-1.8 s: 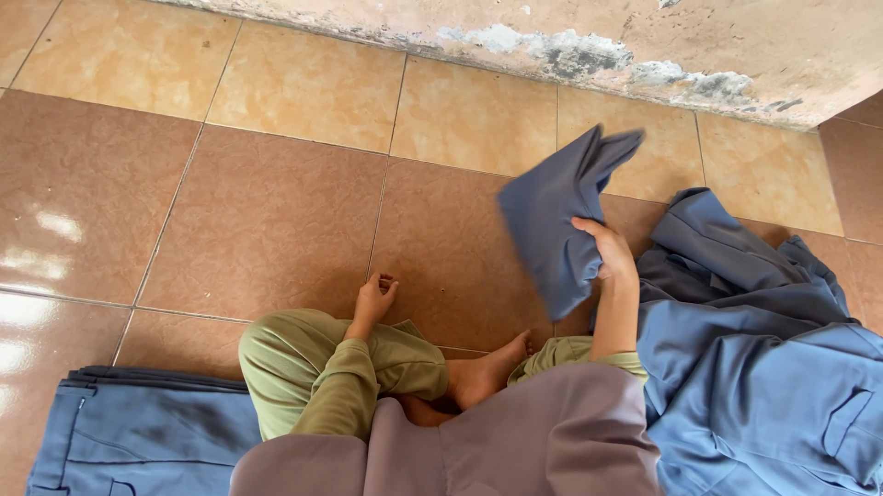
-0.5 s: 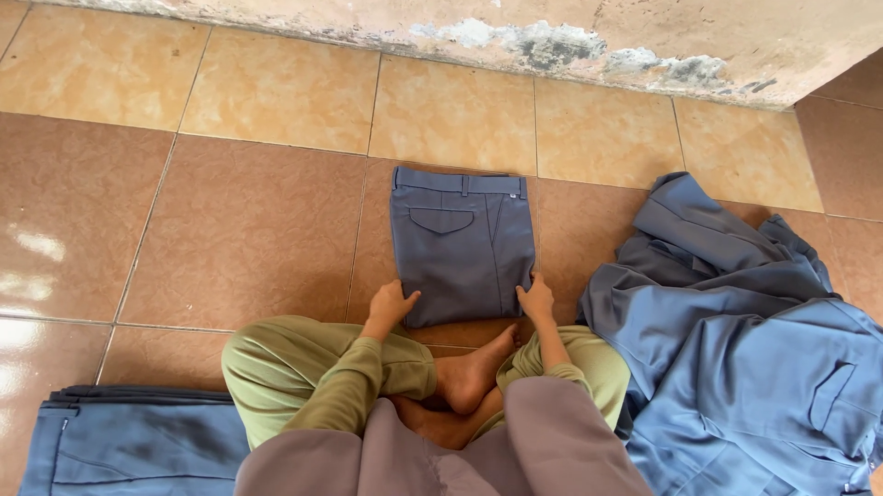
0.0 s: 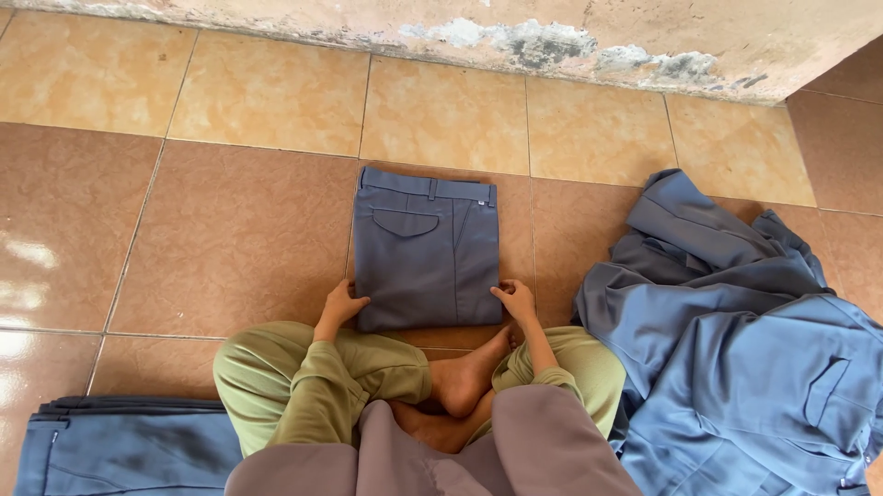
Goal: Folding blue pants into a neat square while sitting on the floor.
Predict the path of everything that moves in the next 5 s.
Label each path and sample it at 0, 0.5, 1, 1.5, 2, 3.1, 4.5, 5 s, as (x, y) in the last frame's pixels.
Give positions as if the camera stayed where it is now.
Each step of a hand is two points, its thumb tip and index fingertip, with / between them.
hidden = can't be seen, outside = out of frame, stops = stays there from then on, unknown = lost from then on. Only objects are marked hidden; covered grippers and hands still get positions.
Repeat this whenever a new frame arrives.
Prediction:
blue pants: (426, 251) (427, 250) (416, 247) (420, 262) (410, 267) outside outside outside
left hand: (370, 298)/(354, 284) (368, 243)/(356, 248) (361, 256)/(339, 255) (387, 266)/(370, 266) (349, 259)/(354, 256) outside outside outside
right hand: (490, 287)/(503, 284) (491, 265)/(499, 259) (474, 257)/(491, 253) (470, 279)/(481, 266) (470, 250)/(481, 251) (70, 443)/(66, 421) outside outside/(85, 495)

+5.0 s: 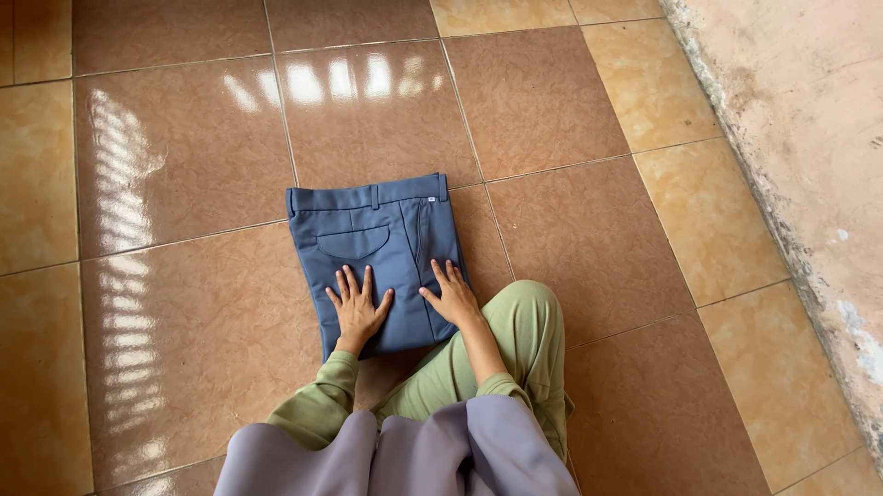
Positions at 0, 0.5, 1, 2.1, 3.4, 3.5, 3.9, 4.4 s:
left hand: (392, 292)/(368, 266) (502, 279)/(489, 236) (708, 422)/(722, 372) outside outside outside outside outside
right hand: (421, 289)/(434, 260) (537, 283)/(567, 254) (757, 480)/(815, 489) outside outside outside outside outside

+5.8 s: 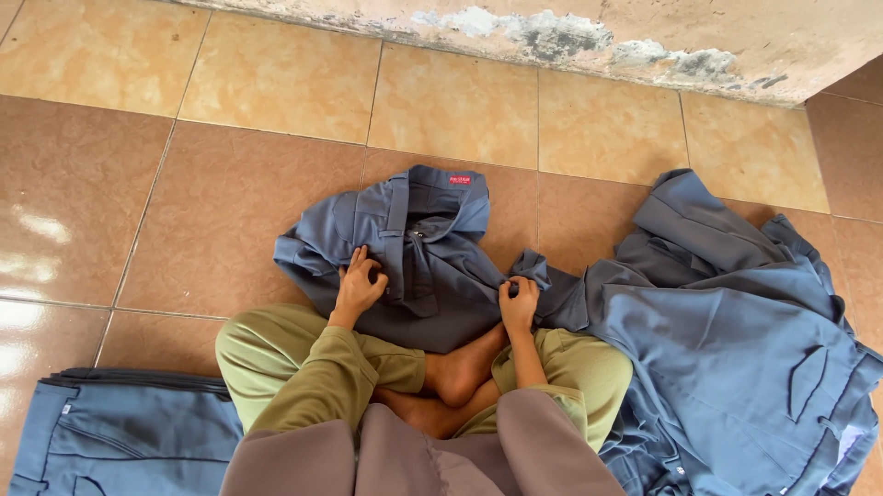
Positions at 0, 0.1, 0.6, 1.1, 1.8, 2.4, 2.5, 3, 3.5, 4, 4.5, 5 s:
blue pants: (400, 259) (399, 258) (404, 257) (417, 284) (423, 291) (442, 259) (437, 262) (437, 263) (418, 265) (406, 250) (402, 241) (394, 228)
left hand: (381, 276)/(380, 271) (397, 294)/(373, 266) (385, 298)/(382, 277) (404, 321)/(413, 313) (422, 346)/(427, 342) (341, 217)/(342, 231) (395, 231)/(348, 225) (377, 260)/(367, 265) (423, 200)/(413, 200) (384, 150)/(374, 128) (391, 127)/(380, 127) (361, 114)/(330, 97)
right hand: (508, 282)/(510, 279) (521, 285)/(522, 281) (531, 285)/(536, 277) (499, 283)/(512, 260) (464, 262)/(479, 255) (510, 219)/(513, 210) (496, 215)/(496, 216) (517, 221)/(506, 225) (427, 220)/(419, 202) (439, 266)/(433, 251) (397, 305)/(395, 281) (407, 300)/(418, 293)

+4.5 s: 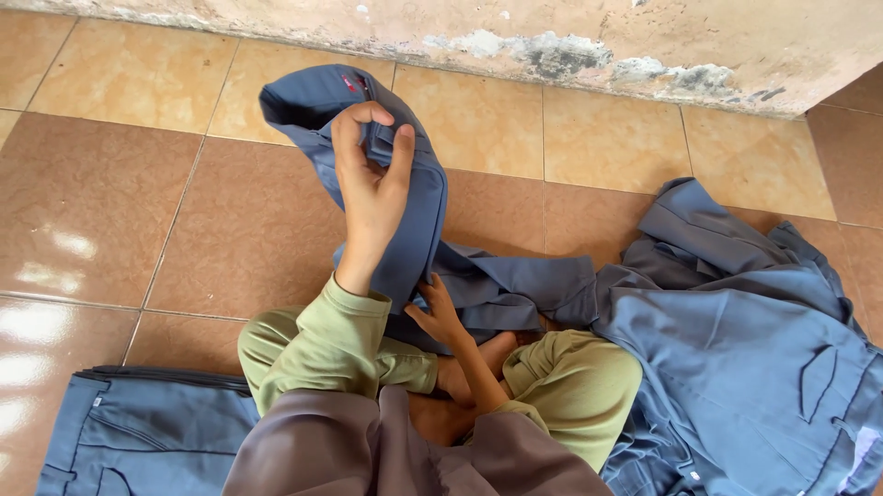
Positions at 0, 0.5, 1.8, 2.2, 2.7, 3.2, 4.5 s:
blue pants: (410, 234) (402, 219) (453, 233) (445, 234) (446, 236) (401, 237) (385, 174)
left hand: (400, 121)/(390, 121) (372, 107)/(346, 90) (278, 256)/(262, 246) (430, 302)/(425, 279) (390, 242)/(391, 232) (382, 192)/(383, 187) (275, 206)/(266, 183)
right hand: (406, 304)/(404, 281) (415, 297)/(426, 292) (532, 291)/(535, 287) (529, 281)/(531, 275) (533, 275)/(535, 271) (559, 256)/(558, 248) (602, 239)/(604, 216)

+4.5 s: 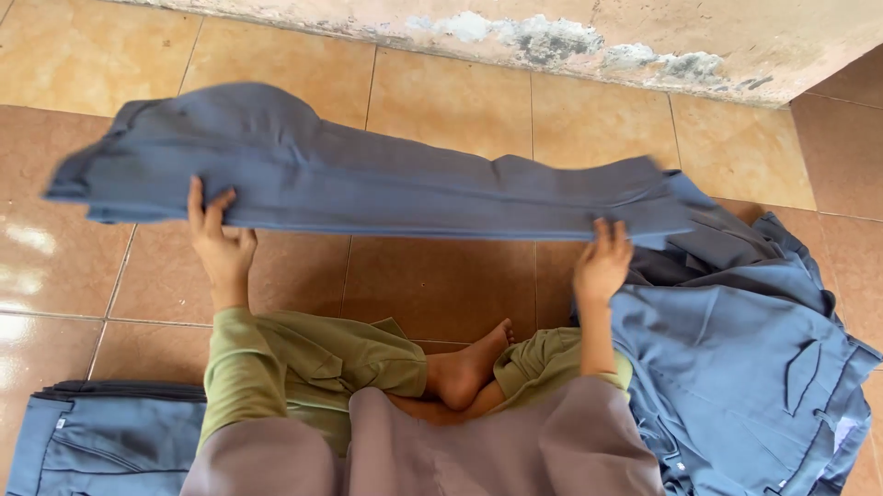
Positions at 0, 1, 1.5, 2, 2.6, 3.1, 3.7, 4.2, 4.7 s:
blue pants: (366, 179) (345, 217) (317, 221) (318, 222) (318, 224) (372, 238) (341, 235) (313, 230) (318, 232)
left hand: (246, 214)/(235, 191) (350, 265)/(347, 242) (339, 282)/(330, 255) (344, 281)/(342, 276) (349, 286)/(345, 280) (427, 306)/(424, 296) (440, 281)/(436, 261) (318, 263)/(308, 246) (345, 272)/(328, 253)
right hand: (592, 244)/(595, 221) (524, 290)/(533, 272) (525, 281)/(533, 278) (529, 289)/(535, 278) (541, 277)/(546, 276) (596, 256)/(602, 250) (464, 295)/(470, 286) (466, 291)/(475, 282) (474, 279)/(481, 275)

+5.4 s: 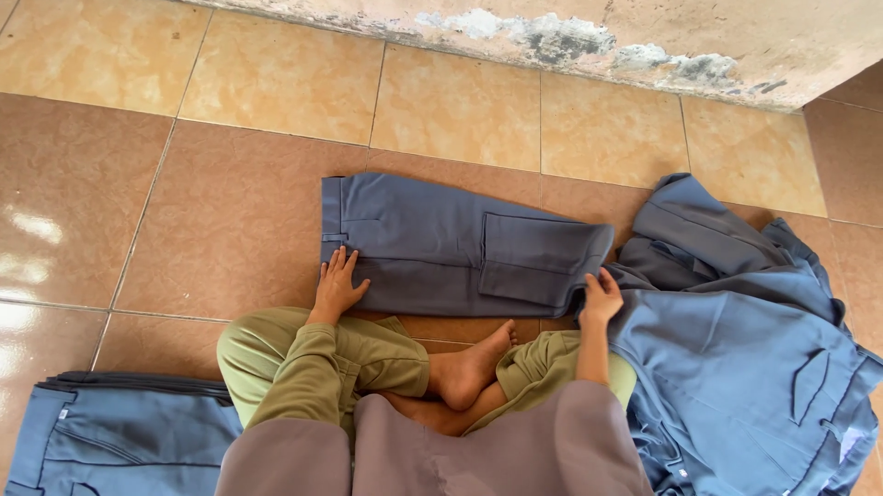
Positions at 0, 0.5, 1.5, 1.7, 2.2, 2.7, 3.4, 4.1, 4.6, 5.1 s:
blue pants: (455, 251) (431, 246) (390, 245) (392, 246) (416, 249) (416, 247) (419, 235) (416, 239) (420, 238) (446, 240)
left hand: (367, 282)/(356, 251) (440, 277)/(438, 275) (371, 292)/(345, 255) (395, 318)/(389, 271) (373, 276)/(360, 254) (394, 291)/(366, 263) (386, 279)/(375, 270) (373, 275)/(363, 277) (380, 277)/(352, 266) (444, 312)/(443, 264)
right hand: (587, 273)/(601, 267) (494, 285)/(492, 280) (478, 309)/(469, 279) (466, 313)/(448, 293) (427, 301)/(430, 295) (462, 291)/(484, 279) (454, 280)/(464, 273) (456, 280)/(461, 284) (463, 277)/(494, 273) (486, 251)/(498, 243)

